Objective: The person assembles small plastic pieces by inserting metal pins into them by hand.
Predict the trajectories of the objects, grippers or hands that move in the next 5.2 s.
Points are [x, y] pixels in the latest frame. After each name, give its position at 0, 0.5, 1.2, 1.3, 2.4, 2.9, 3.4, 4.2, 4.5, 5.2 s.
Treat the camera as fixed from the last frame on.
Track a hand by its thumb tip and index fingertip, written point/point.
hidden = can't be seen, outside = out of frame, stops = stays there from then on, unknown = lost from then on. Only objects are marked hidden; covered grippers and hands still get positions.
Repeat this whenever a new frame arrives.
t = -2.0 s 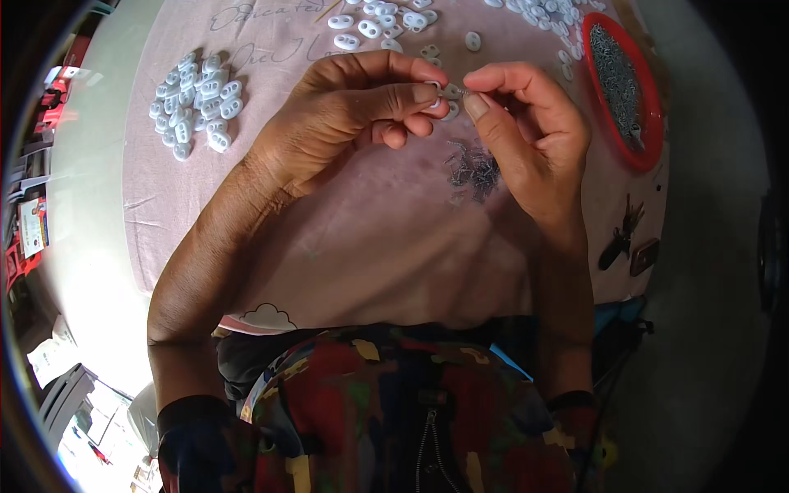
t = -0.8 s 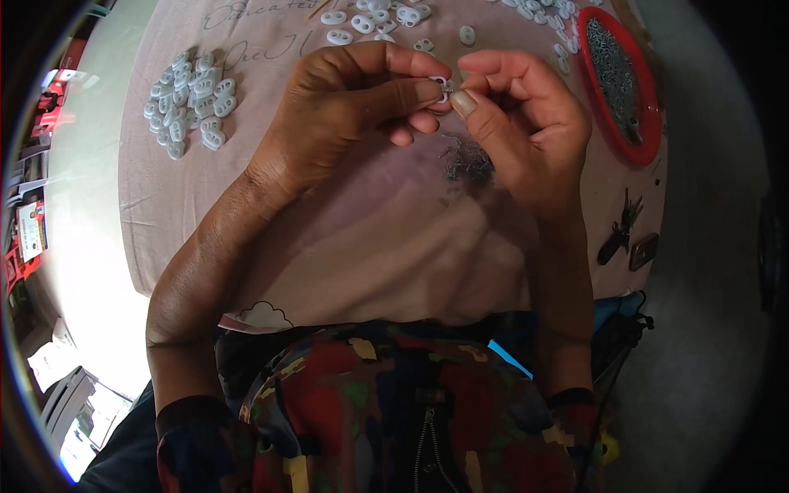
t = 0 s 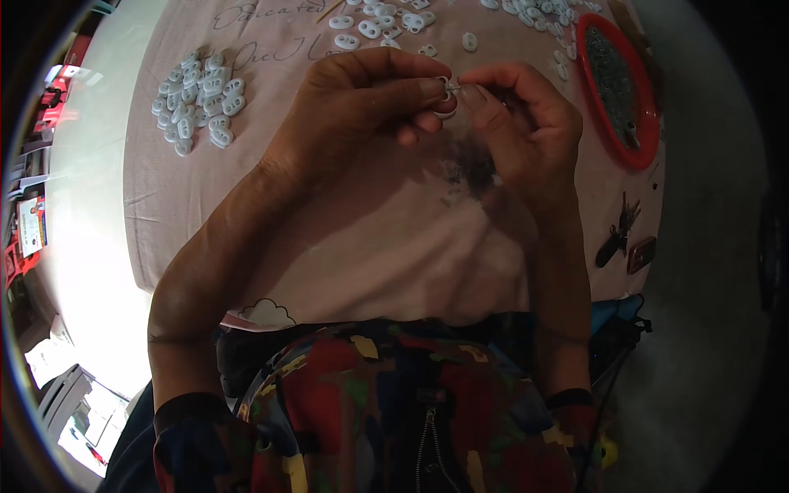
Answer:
white plastic cord-lock insert: [444, 89] [415, 54] [361, 25] [375, 25] [447, 98] [446, 104] [441, 97] [438, 90] [442, 96] hidden
white oval two-hole plastic shell: [445, 111] [445, 111] [445, 111] [445, 111] [479, 91] [479, 92] [485, 74] [475, 88] [461, 92] [467, 83]
left hand: [430, 84]/[443, 75] [400, 52]/[414, 50] [348, 18]/[366, 10] [353, 24]/[369, 15] [442, 91]/[450, 89] [441, 96]/[445, 93] [434, 87]/[439, 88] [435, 85]/[439, 81] [442, 91]/[443, 91] [434, 91]/[435, 89]
right hand: [474, 96]/[470, 81] [546, 151]/[528, 130] [542, 388]/[542, 401] [471, 108]/[463, 88] [469, 92]/[474, 86] [469, 97]/[475, 83] [486, 80]/[481, 62] [486, 100]/[474, 68] [473, 102]/[461, 72] [480, 88]/[469, 63]

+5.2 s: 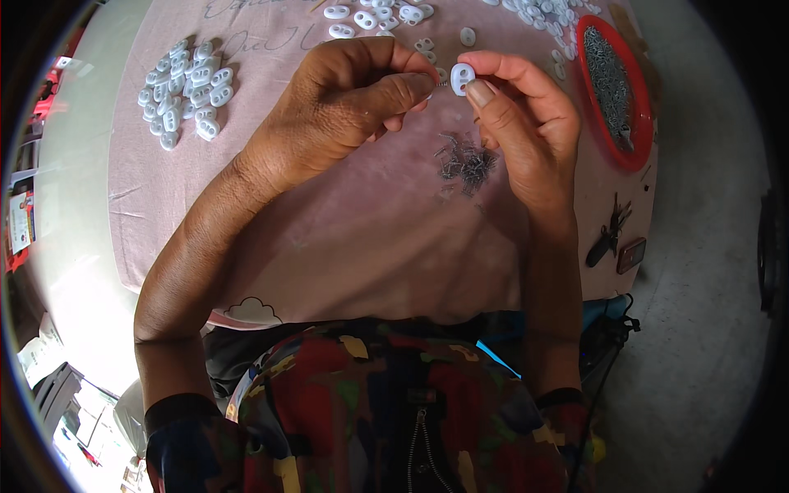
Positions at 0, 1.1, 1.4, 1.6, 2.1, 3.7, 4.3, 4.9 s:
white plastic cord-lock insert: hidden hidden hidden [434, 87] [440, 83] [430, 101] [414, 98] [438, 85]
white oval two-hole plastic shell: [462, 79] [452, 82] [449, 84] [452, 80] [455, 79] [461, 85] [456, 110] [456, 110]
left hand: [428, 86]/[429, 84] [430, 84]/[431, 82] [431, 88]/[432, 81] [429, 79]/[438, 75] [431, 77]/[434, 70] [434, 88]/[439, 89] [419, 83]/[427, 87] [429, 81]/[441, 66]
right hand: [476, 84]/[466, 58] [467, 91]/[457, 70] [463, 92]/[454, 70] [469, 87]/[459, 65] [470, 85]/[462, 65] [475, 93]/[464, 69] [473, 93]/[470, 70] [475, 88]/[471, 81]

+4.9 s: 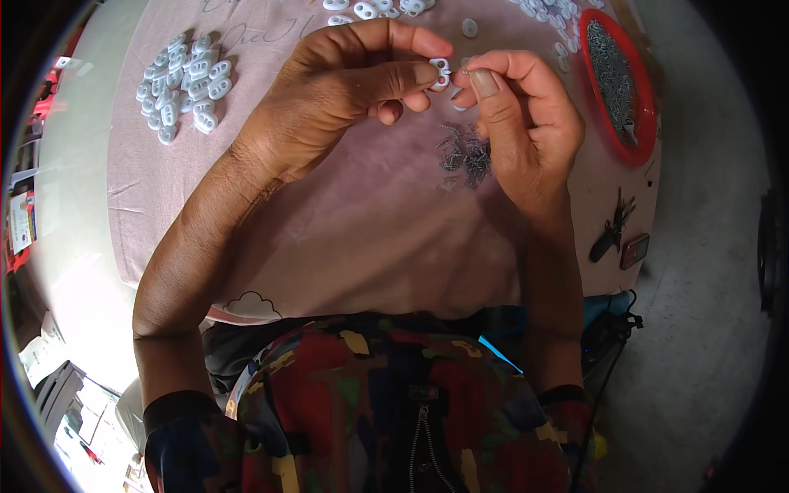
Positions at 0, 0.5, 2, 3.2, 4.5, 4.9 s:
white plastic cord-lock insert: [440, 74] [443, 78] [441, 83] [427, 52] [443, 70] [442, 69]
white oval two-hole plastic shell: [460, 102] [460, 102] [460, 102] [460, 102] [476, 66] [473, 67]
small metal spring pin: [455, 71] [452, 78] [448, 82] [442, 49] [456, 70] [453, 68]
left hand: [431, 70]/[443, 55] [432, 74]/[443, 60] [435, 76]/[445, 63] [407, 50]/[415, 45] [427, 64]/[436, 61] [427, 67]/[434, 61]
right hand: [478, 77]/[473, 71] [467, 84]/[466, 76] [459, 85]/[451, 81] [513, 62]/[508, 53] [482, 71]/[474, 55] [478, 75]/[474, 56]

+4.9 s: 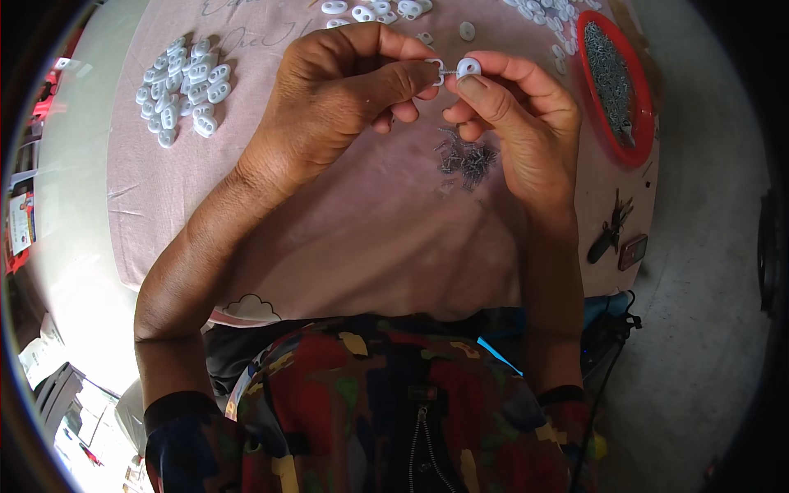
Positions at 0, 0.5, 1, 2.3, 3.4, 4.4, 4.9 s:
white plastic cord-lock insert: [438, 73] [433, 69] [434, 69] [422, 63] [433, 91] [443, 86] [441, 84]
white oval two-hole plastic shell: [469, 70] [464, 64] [465, 64] [435, 97] hidden hidden hidden
small metal spring pin: [449, 71] [445, 69] [447, 68] [438, 76] [438, 92] [448, 85] [449, 84]
left hand: [423, 70]/[431, 64] [425, 66]/[427, 61] [423, 66]/[425, 61] [412, 55]/[416, 55] [424, 89]/[426, 83] [435, 82]/[435, 83] [436, 77]/[434, 81]
right hand: [474, 78]/[470, 59] [484, 71]/[465, 51] [477, 71]/[466, 53] [456, 88]/[455, 74] [451, 98]/[462, 92] [456, 91]/[462, 86] [466, 89]/[465, 78]

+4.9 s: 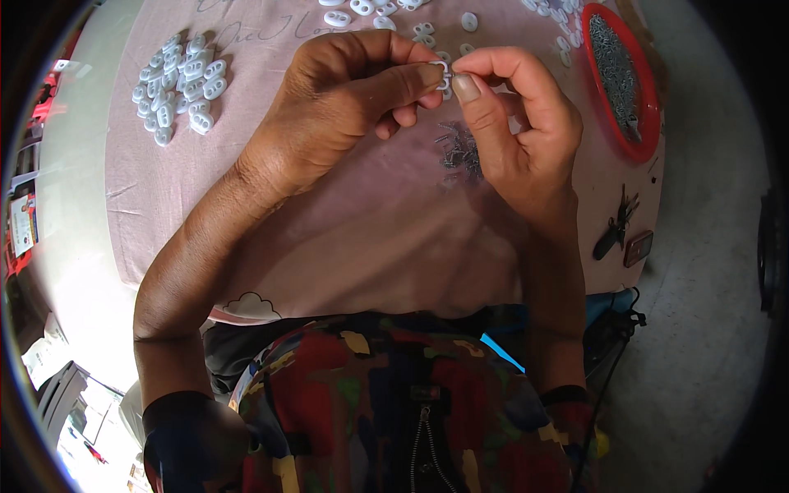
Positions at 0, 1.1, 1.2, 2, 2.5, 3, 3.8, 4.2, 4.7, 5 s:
white plastic cord-lock insert: [441, 75] [423, 57] [425, 60] [430, 60] [437, 65] [444, 69] [445, 66] [448, 69] [457, 77] [451, 79]
white oval two-hole plastic shell: hidden [461, 71] [468, 60] [465, 54] [459, 60] [458, 64] [458, 60] [458, 58] [469, 66] [466, 68]
small metal spring pin: [450, 75] [435, 56] [437, 59] [443, 56] [444, 64] hidden hidden hidden hidden hidden
left hand: [436, 68]/[435, 73] [411, 52]/[415, 56] [412, 57]/[418, 59] [417, 54]/[422, 57] [426, 58]/[429, 65] [432, 62]/[436, 68] [427, 62]/[430, 60] [431, 65]/[442, 65] stops
right hand: [468, 80]/[466, 69] [469, 79]/[466, 64] [483, 69]/[472, 56] [480, 65]/[472, 55] [471, 70]/[464, 60] [472, 72]/[460, 65] [467, 76]/[461, 57] [451, 91]/[462, 48] [458, 92]/[472, 51] [455, 94]/[466, 41]

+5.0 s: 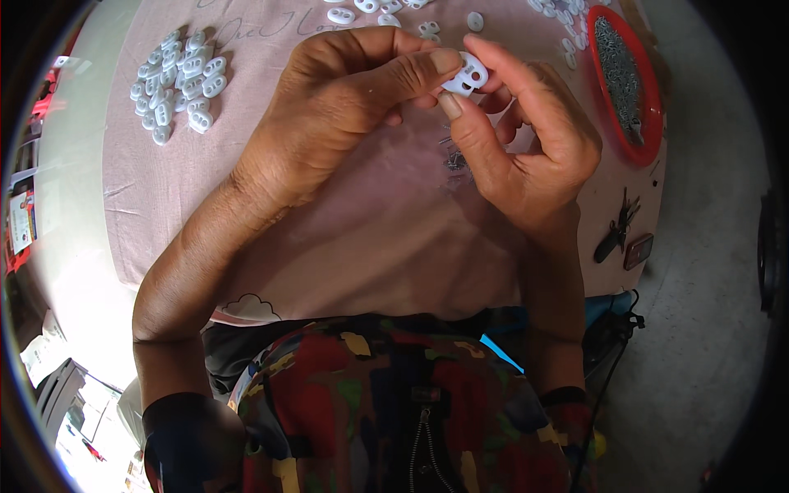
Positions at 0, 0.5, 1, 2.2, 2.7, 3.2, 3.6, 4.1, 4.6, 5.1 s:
white plastic cord-lock insert: [457, 81] [456, 85] [456, 89] [448, 114] [443, 121] [440, 126] [436, 117] [431, 105] hidden hidden
white oval two-hole plastic shell: [472, 70] [472, 79] [471, 87] [455, 113] [449, 120] [446, 127] [443, 115] [439, 101] hidden hidden
left hand: [444, 67]/[446, 72] [442, 63]/[451, 72] [444, 74]/[449, 89] [435, 104]/[431, 111] [434, 108]/[427, 118] [431, 117]/[421, 126] [430, 122]/[426, 130] [429, 94]/[421, 98] [177, 84]/[179, 65] [363, 73]/[369, 60]
right hand: [461, 97]/[474, 43] [464, 95]/[469, 44] [453, 101]/[464, 53] [435, 125]/[464, 113] [427, 127]/[459, 119] [422, 134]/[456, 130] [423, 138]/[459, 136] [483, 108]/[497, 104] [483, 115]/[488, 109] [487, 98]/[488, 90]

